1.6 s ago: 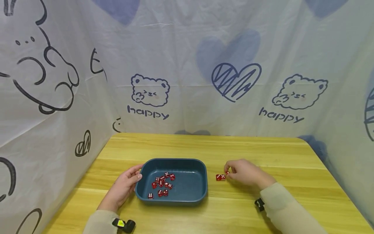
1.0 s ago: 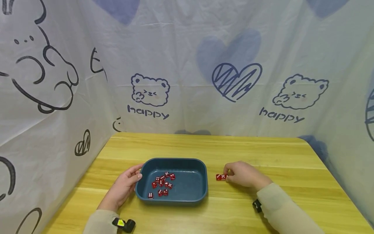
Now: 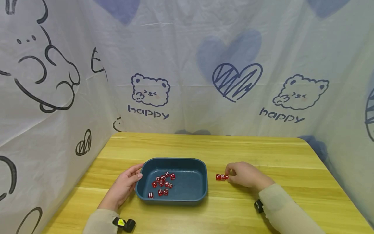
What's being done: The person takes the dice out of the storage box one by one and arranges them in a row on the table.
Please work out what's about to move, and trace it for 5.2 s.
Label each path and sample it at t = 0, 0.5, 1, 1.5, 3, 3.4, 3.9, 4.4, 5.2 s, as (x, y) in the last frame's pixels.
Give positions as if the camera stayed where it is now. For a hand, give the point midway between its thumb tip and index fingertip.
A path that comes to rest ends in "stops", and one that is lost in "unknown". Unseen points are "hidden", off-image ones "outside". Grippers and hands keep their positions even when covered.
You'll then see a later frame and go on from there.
right hand: (223, 174) (216, 169) (208, 168) (200, 168) (176, 175) (170, 182) (166, 191) (168, 192) (168, 189)

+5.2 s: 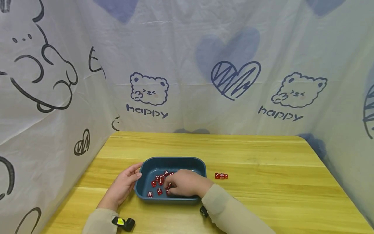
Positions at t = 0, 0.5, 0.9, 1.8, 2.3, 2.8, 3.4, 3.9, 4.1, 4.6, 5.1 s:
red die: (168, 191) (172, 185) (179, 179) (186, 173) (192, 171) (201, 169) (209, 169) (216, 170) (220, 170) (229, 172) (230, 174)
right hand: (167, 188) (171, 182) (176, 177) (184, 171) (190, 170) (198, 168) (206, 167) (213, 168) (217, 168) (224, 169) (226, 171)

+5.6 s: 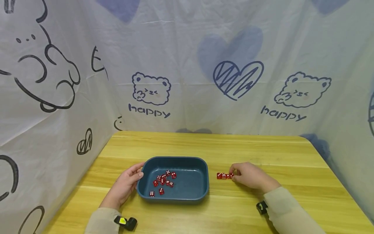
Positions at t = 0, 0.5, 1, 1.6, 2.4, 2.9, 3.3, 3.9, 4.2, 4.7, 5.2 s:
right hand: (228, 173) (227, 173) (221, 170) (213, 170) (199, 169) (191, 170) (184, 170) (177, 171) (175, 172) (173, 173) (174, 176)

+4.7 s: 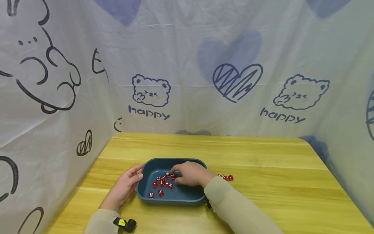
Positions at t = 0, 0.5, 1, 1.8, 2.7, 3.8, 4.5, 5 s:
red die: (173, 177) (174, 180) (176, 184) (174, 179) (183, 170) (206, 166) (221, 169) (234, 172)
right hand: (172, 174) (173, 178) (176, 181) (173, 177) (181, 169) (203, 164) (218, 167) (228, 169)

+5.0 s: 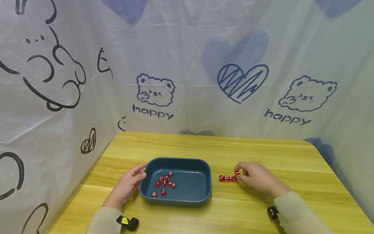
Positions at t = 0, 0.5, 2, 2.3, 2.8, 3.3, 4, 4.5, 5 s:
right hand: (231, 170) (234, 174) (230, 175) (227, 173) (223, 172) (215, 171) (205, 170) (196, 172) (184, 176)

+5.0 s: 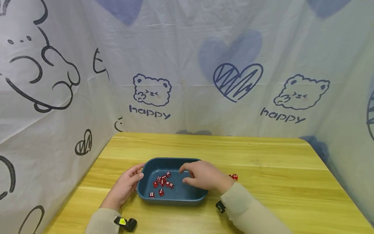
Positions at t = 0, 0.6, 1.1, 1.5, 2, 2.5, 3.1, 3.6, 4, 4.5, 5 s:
red die: (171, 186) (171, 186) (171, 186) (171, 185) (171, 185) (173, 188) (171, 186) (175, 180) (182, 176) (191, 173) (207, 171)
right hand: (180, 174) (174, 177) (170, 182) (169, 184) (170, 183) (172, 186) (171, 184) (173, 177) (180, 175) (189, 173) (204, 169)

